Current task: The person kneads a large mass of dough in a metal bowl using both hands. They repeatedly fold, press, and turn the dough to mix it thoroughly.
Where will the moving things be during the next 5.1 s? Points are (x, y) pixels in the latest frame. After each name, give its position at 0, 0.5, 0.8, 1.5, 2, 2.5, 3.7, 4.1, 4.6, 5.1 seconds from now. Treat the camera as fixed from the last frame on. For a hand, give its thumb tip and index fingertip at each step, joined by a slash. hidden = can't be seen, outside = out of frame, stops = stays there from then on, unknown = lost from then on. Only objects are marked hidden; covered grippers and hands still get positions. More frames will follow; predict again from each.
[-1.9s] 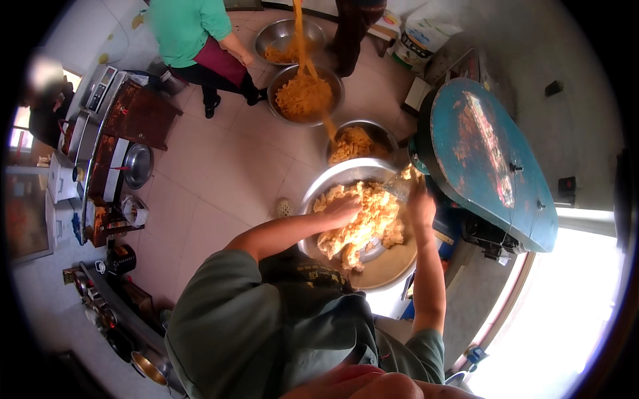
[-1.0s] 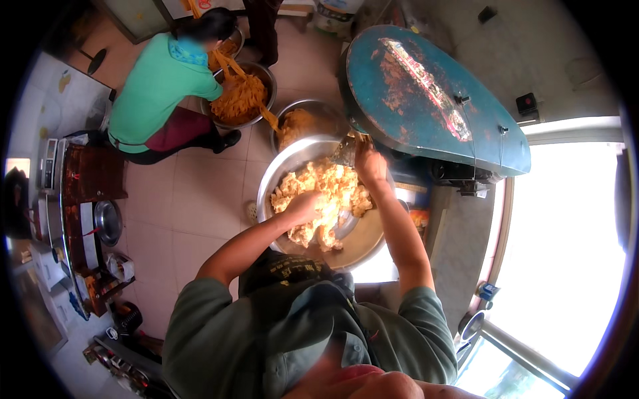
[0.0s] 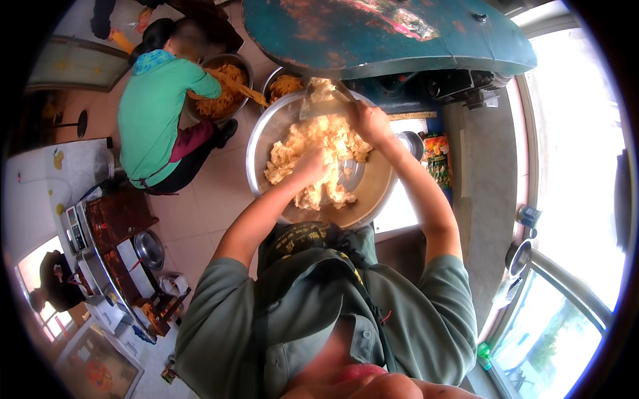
short wooden pusher stick: (346, 96) (333, 90) (331, 98) (340, 94) (327, 92) (324, 94) (337, 91) (325, 96) (321, 88) (341, 95)
left hand: (326, 165)/(322, 149) (316, 159)/(317, 151) (308, 151)/(303, 127) (303, 167)/(310, 147) (301, 159)/(303, 149) (281, 165)/(283, 152) (295, 176)/(301, 160) (286, 180)/(286, 171) (306, 180)/(316, 163) (334, 130)/(323, 107)
right hand: (351, 109)/(352, 105) (340, 97)/(337, 89) (335, 101)/(324, 88) (335, 98)/(338, 92) (334, 98)/(330, 92) (328, 95)/(322, 86) (333, 93)/(339, 94) (326, 94)/(323, 86) (319, 92)/(323, 86) (337, 97)/(347, 99)

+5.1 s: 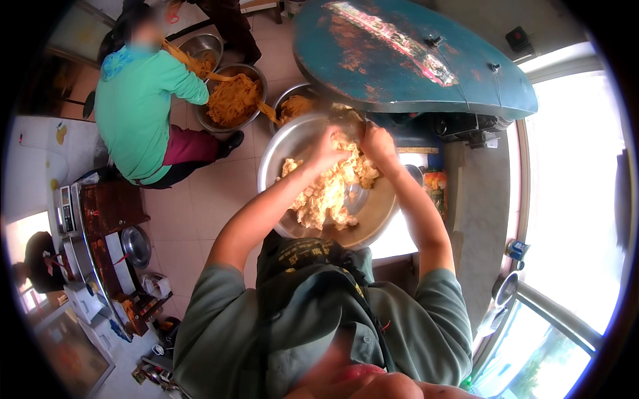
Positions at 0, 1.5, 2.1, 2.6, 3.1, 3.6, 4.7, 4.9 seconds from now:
short wooden pusher stick: (359, 123) (376, 178) (376, 183) (378, 185) (363, 141) (356, 124) (355, 119) (353, 118)
left hand: (349, 155)/(340, 132) (302, 173)/(306, 168) (297, 164)/(296, 161) (316, 204)/(322, 186) (306, 180)/(304, 165) (306, 182)/(307, 164) (302, 183)/(311, 174) (302, 187)/(308, 177)
right hand: (356, 124)/(364, 127) (381, 193)/(387, 184) (379, 196)/(384, 188) (379, 198)/(385, 192) (365, 149)/(372, 152) (352, 125)/(358, 125) (355, 122)/(359, 115) (354, 125)/(360, 122)

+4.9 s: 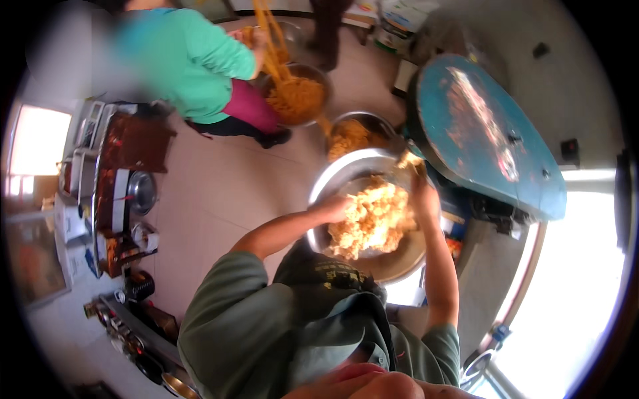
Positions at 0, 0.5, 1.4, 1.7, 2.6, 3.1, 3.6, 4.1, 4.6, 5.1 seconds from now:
yellow dough mass: (371, 217) (375, 219) (382, 216) (387, 217) (381, 221) (377, 219) (384, 224) (386, 221) (379, 221) (376, 218)
short wooden pusher stick: (416, 171) (412, 167) (379, 220) (379, 221) (409, 169) (408, 171) (415, 167) (424, 186) (421, 182) (421, 169)
left hand: (344, 212)/(353, 206) (348, 209)/(357, 200) (353, 218)/(359, 209) (365, 229)/(374, 219) (366, 227)/(367, 207) (366, 229)/(372, 216) (385, 205)/(385, 198) (403, 174)/(403, 165) (366, 214)/(383, 210) (349, 208)/(360, 191)
right hand: (416, 177)/(420, 176) (413, 171)/(415, 165) (376, 225)/(379, 225) (380, 227)/(380, 221) (404, 170)/(411, 174) (409, 167)/(414, 162) (414, 169)/(415, 171) (427, 195)/(424, 176) (424, 187)/(419, 170) (418, 168)/(422, 176)

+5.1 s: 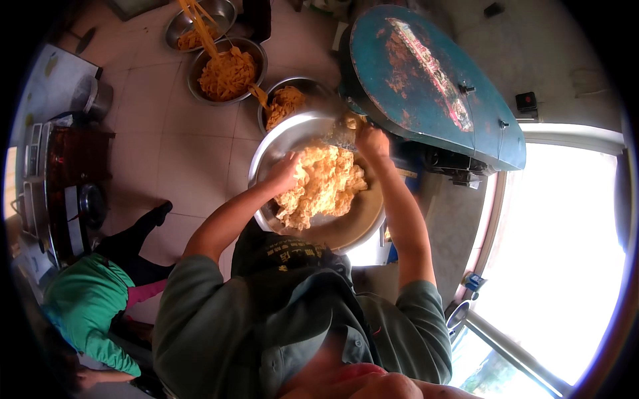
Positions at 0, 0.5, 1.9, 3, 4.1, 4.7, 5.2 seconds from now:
short wooden pusher stick: (361, 126) (360, 129) (362, 130) (354, 122) (365, 157) (359, 144) (356, 132)
left hand: (291, 177)/(299, 157) (281, 173)/(287, 164) (319, 202)/(326, 187) (336, 206)/(330, 188) (296, 198)/(292, 177) (280, 202)/(282, 184) (285, 186)/(290, 177)
right hand: (359, 125)/(364, 132) (359, 131)/(363, 127) (361, 132)/(366, 136) (351, 125)/(353, 126) (367, 169)/(370, 166) (365, 148)/(356, 133) (363, 139)/(359, 124)

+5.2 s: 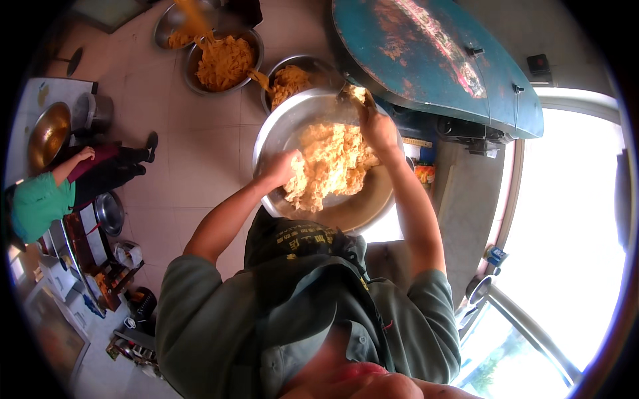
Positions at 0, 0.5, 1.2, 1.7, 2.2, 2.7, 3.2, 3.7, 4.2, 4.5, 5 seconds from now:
yellow dough mass: (329, 163) (327, 162) (327, 164) (330, 163) (328, 163) (335, 167) (335, 175) (324, 172) (325, 174) (322, 174) (329, 168)
short wooden pusher stick: (361, 107) (363, 99) (359, 101) (357, 95) (355, 113) (377, 113) (387, 156) stops
left hand: (294, 170)/(297, 160) (297, 172)/(299, 161) (288, 173)/(289, 168) (311, 181)/(305, 165) (328, 179)/(323, 163) (345, 120)/(358, 100) (372, 143)/(362, 131) (340, 185)/(333, 172) (335, 176)/(346, 159) (334, 175)/(344, 160) (302, 172)/(308, 154)
right hand: (369, 114)/(363, 98) (364, 106)/(369, 109) (358, 103)/(364, 107) (355, 98)/(357, 100) (355, 104)/(355, 97) (380, 124)/(379, 110) (388, 171)/(395, 164) stops

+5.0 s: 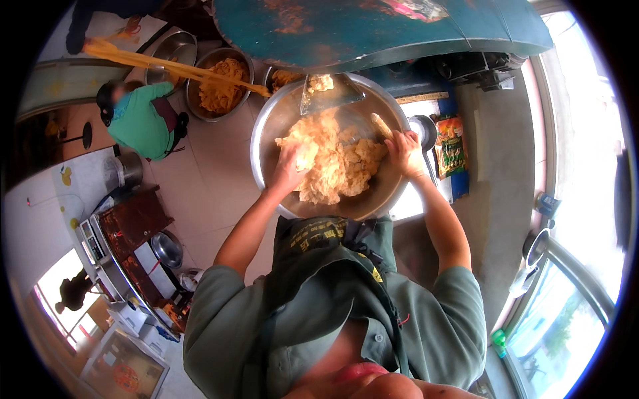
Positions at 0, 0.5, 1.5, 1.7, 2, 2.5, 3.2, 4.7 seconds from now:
yellow dough mass: (329, 158) (327, 160) (302, 171) (291, 183) (282, 188) (310, 174) (314, 172) (326, 170)
short wooden pusher stick: (382, 128) (334, 94) (328, 84) (322, 91) (318, 91) (329, 87) (321, 92) (367, 144)
left hand: (307, 169)/(305, 150) (306, 163)/(310, 149) (314, 187)/(309, 168) (308, 196)/(304, 183) (312, 196)/(309, 181) (312, 185)/(312, 162) (319, 180)/(311, 164) (334, 137)/(326, 127)
right hand: (389, 142)/(393, 133) (334, 100)/(346, 102) (330, 90)/(337, 88) (320, 97)/(328, 93) (315, 95)/(325, 94) (330, 93)/(328, 79) (316, 94)/(314, 83) (376, 159)/(382, 149)

